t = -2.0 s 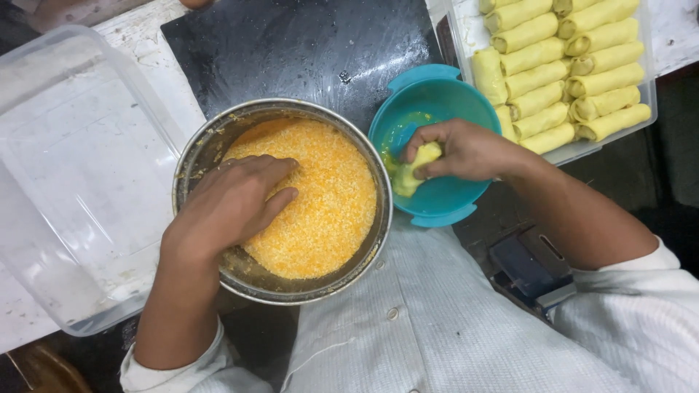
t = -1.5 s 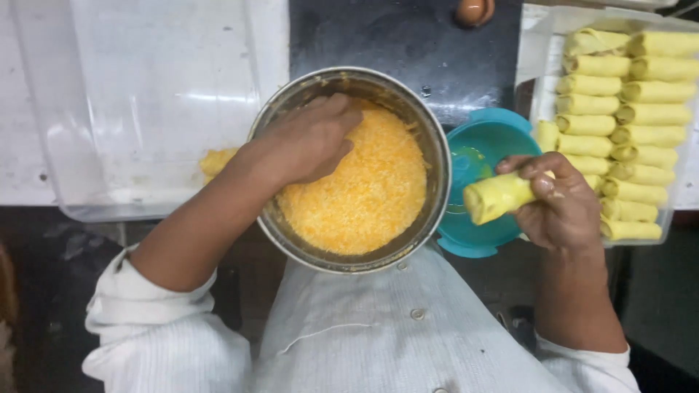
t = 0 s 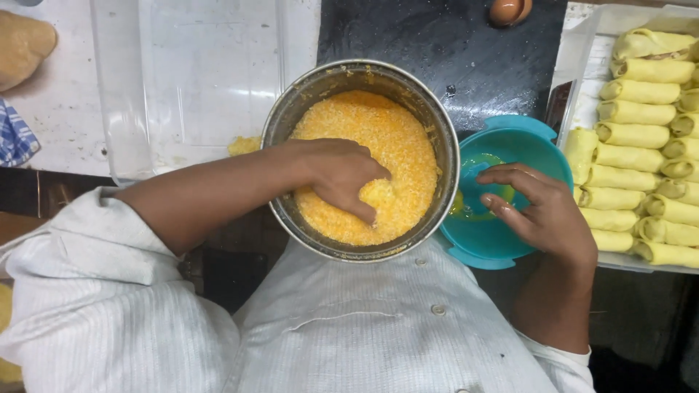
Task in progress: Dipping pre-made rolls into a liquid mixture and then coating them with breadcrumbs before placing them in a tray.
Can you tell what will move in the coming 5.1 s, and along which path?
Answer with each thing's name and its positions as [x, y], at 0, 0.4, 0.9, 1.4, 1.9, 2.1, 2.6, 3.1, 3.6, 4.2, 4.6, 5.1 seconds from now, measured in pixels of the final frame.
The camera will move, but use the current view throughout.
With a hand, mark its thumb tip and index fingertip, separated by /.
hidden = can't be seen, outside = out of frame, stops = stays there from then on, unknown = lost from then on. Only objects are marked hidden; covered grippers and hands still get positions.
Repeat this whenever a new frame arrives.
yellow filled roll: [377, 196] [385, 177] [368, 177] [384, 153] [376, 150] [265, 116] [244, 117] [271, 127] [247, 122] stops
yellow filled roll: [579, 155] [579, 155] [579, 155] [579, 155] [576, 141] [581, 140] [637, 126] [664, 160] [484, 161] [470, 187] [460, 193] [456, 202]
left hand: [373, 223]/[389, 177] [410, 186]/[385, 182] [406, 153]/[409, 126] [369, 152]/[377, 144] [370, 170]/[375, 158] [267, 141]/[274, 120] [255, 133]/[229, 119] [272, 134]/[269, 129] [296, 119]/[299, 107] [386, 157]/[405, 158] [408, 147]/[408, 142] [402, 143]/[387, 145]
right hand: [485, 201]/[481, 182] [498, 207]/[495, 187] [591, 169]/[616, 151] [571, 157]/[597, 132] [585, 149]/[586, 137] [580, 146]/[595, 128] [646, 136]/[649, 144] [681, 141]/[667, 112] [478, 180]/[495, 159] [480, 186]/[483, 173] [450, 209]/[457, 185] [459, 214]/[463, 197]

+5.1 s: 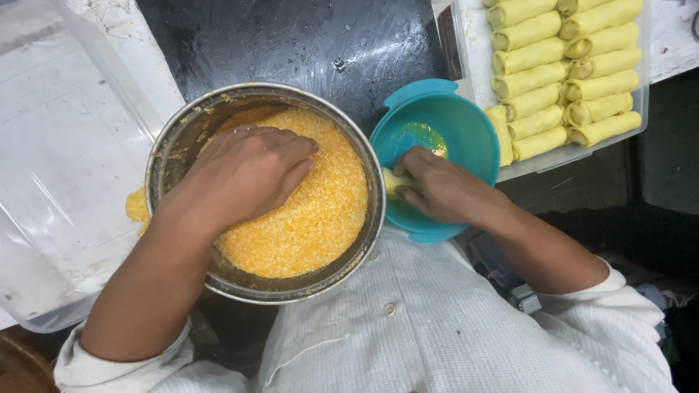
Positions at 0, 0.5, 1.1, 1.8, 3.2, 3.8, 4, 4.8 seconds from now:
yellow filled roll: [395, 183] [400, 189] [400, 183] [420, 185] [408, 188] [427, 175] [412, 184] [471, 182]
left hand: [308, 162]/[295, 170] [307, 163]/[288, 167] [308, 164]/[288, 166] [306, 163]/[286, 166] [304, 163]/[285, 162] [301, 164]/[280, 167] [302, 163]/[281, 164] [291, 160]/[288, 152]
right hand: [403, 193]/[399, 174] [399, 211]/[394, 181] [400, 212]/[398, 175] [426, 193]/[434, 180] [412, 212]/[396, 175] [436, 186]/[415, 165] [415, 197]/[399, 177] [506, 183]/[479, 148]

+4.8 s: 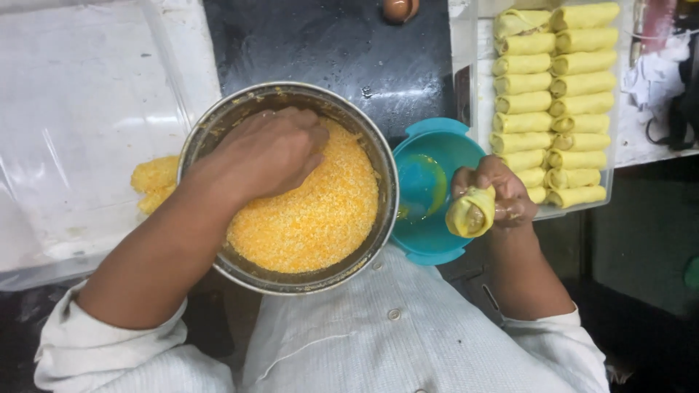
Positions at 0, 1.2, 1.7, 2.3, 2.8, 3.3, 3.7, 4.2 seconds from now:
yellow filled roll: [472, 212] [333, 214] [323, 196] [321, 151] [321, 156] [113, 135] [162, 149] [180, 147]
yellow filled roll: [501, 170] [501, 170] [501, 170] [501, 170] [501, 170] [511, 188] [542, 182] [512, 185]
left hand: [317, 160]/[313, 153] [339, 226]/[361, 218] [339, 227]/[337, 184] [325, 187]/[330, 126] [319, 180]/[316, 158] [124, 148]/[119, 135] [169, 154]/[169, 140] [183, 141]/[179, 108]
right hand: [501, 218]/[482, 184] [448, 209]/[441, 203] [461, 193]/[455, 185] [492, 179]/[484, 162] [486, 185]/[486, 166] [501, 194]/[504, 172] [560, 165]/[556, 156] [521, 194]/[531, 179]

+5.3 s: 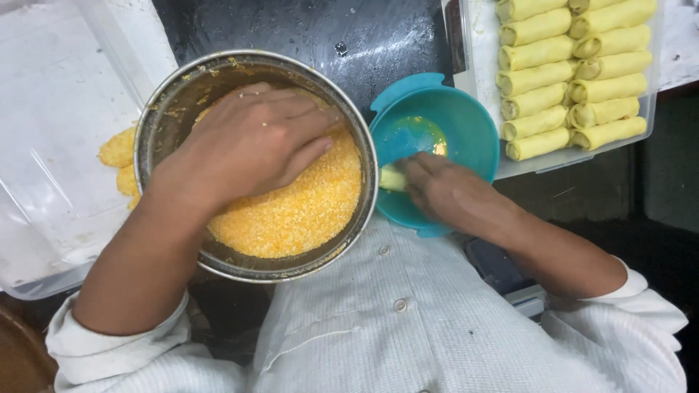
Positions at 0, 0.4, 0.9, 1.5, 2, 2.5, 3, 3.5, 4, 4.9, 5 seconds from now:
yellow filled roll: [393, 179] [397, 176] [395, 190] [413, 192] [420, 148] [408, 176] [409, 188] [437, 162] [418, 121] [421, 134] [420, 148]
left hand: [331, 142]/[324, 131] [320, 136]/[316, 127] [317, 133]/[304, 133] [314, 134]/[299, 135] [312, 132]/[304, 128] [310, 132]/[299, 130] [307, 131]/[299, 127] [299, 128]/[292, 132] [295, 125]/[294, 129] [294, 131]/[296, 123] [295, 129]/[297, 122]
right hand: [407, 189]/[398, 161] [405, 198]/[399, 169] [403, 209]/[387, 174] [422, 203]/[421, 187] [414, 166]/[405, 143] [425, 187]/[410, 169] [417, 199]/[396, 188] [468, 164]/[453, 148] [428, 152]/[418, 141] [447, 158]/[436, 137] [437, 175]/[434, 154]

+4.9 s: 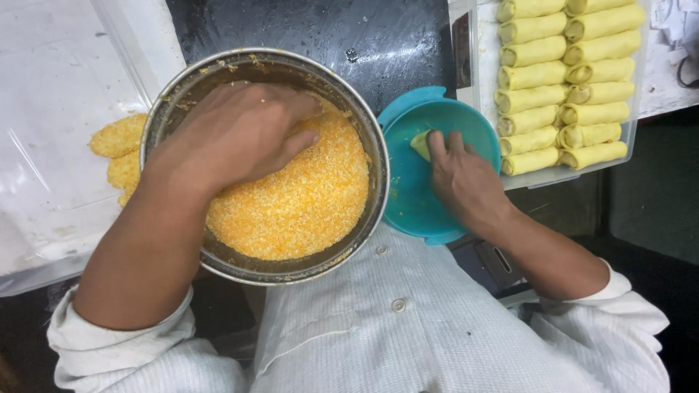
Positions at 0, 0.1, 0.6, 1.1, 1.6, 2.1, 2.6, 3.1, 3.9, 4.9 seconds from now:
yellow filled roll: [424, 145] [422, 158] [392, 170] [416, 201] [462, 162] [302, 157] [306, 180] [306, 180] [305, 181] [304, 130]
left hand: [311, 135]/[310, 127] [311, 133]/[311, 126] [312, 136]/[303, 121] [312, 134]/[305, 117] [269, 116]/[292, 106] [288, 104]/[289, 97] [340, 133]/[342, 129] [249, 165]/[249, 147] [312, 208]/[334, 161] [299, 143]/[314, 108]
right hand: [448, 169]/[439, 149] [438, 186]/[435, 165] [392, 179]/[399, 146] [421, 197]/[391, 190] [463, 194]/[411, 160] [332, 193]/[277, 159] [454, 192]/[421, 196] [433, 163]/[420, 149] [509, 138]/[508, 127] [464, 142]/[471, 121]

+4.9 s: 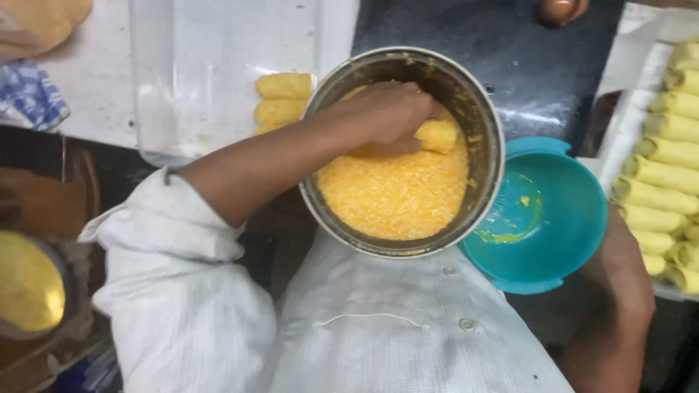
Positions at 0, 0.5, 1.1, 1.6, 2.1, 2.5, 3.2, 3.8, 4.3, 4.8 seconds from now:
yellow filled roll: [428, 135] [281, 33] [284, 64] [293, 58] stops
yellow filled roll: hidden hidden hidden outside [538, 191] [521, 178] [483, 220] [489, 220] [486, 218] [508, 208]
left hand: [425, 143]/[448, 120] [281, 62]/[277, 34] [265, 74]/[283, 39] [268, 69]/[276, 51] [476, 261]/[478, 275] [408, 163]/[426, 150] [438, 135]/[420, 126] [435, 128]/[413, 121] stops
right hand: [577, 202]/[586, 189] [558, 231]/[578, 196] [577, 230]/[581, 214] outside [528, 204]/[551, 168] [520, 193]/[539, 188] [490, 218]/[494, 219] [481, 220]/[472, 205] [490, 222]/[487, 202] [525, 214]/[528, 199]

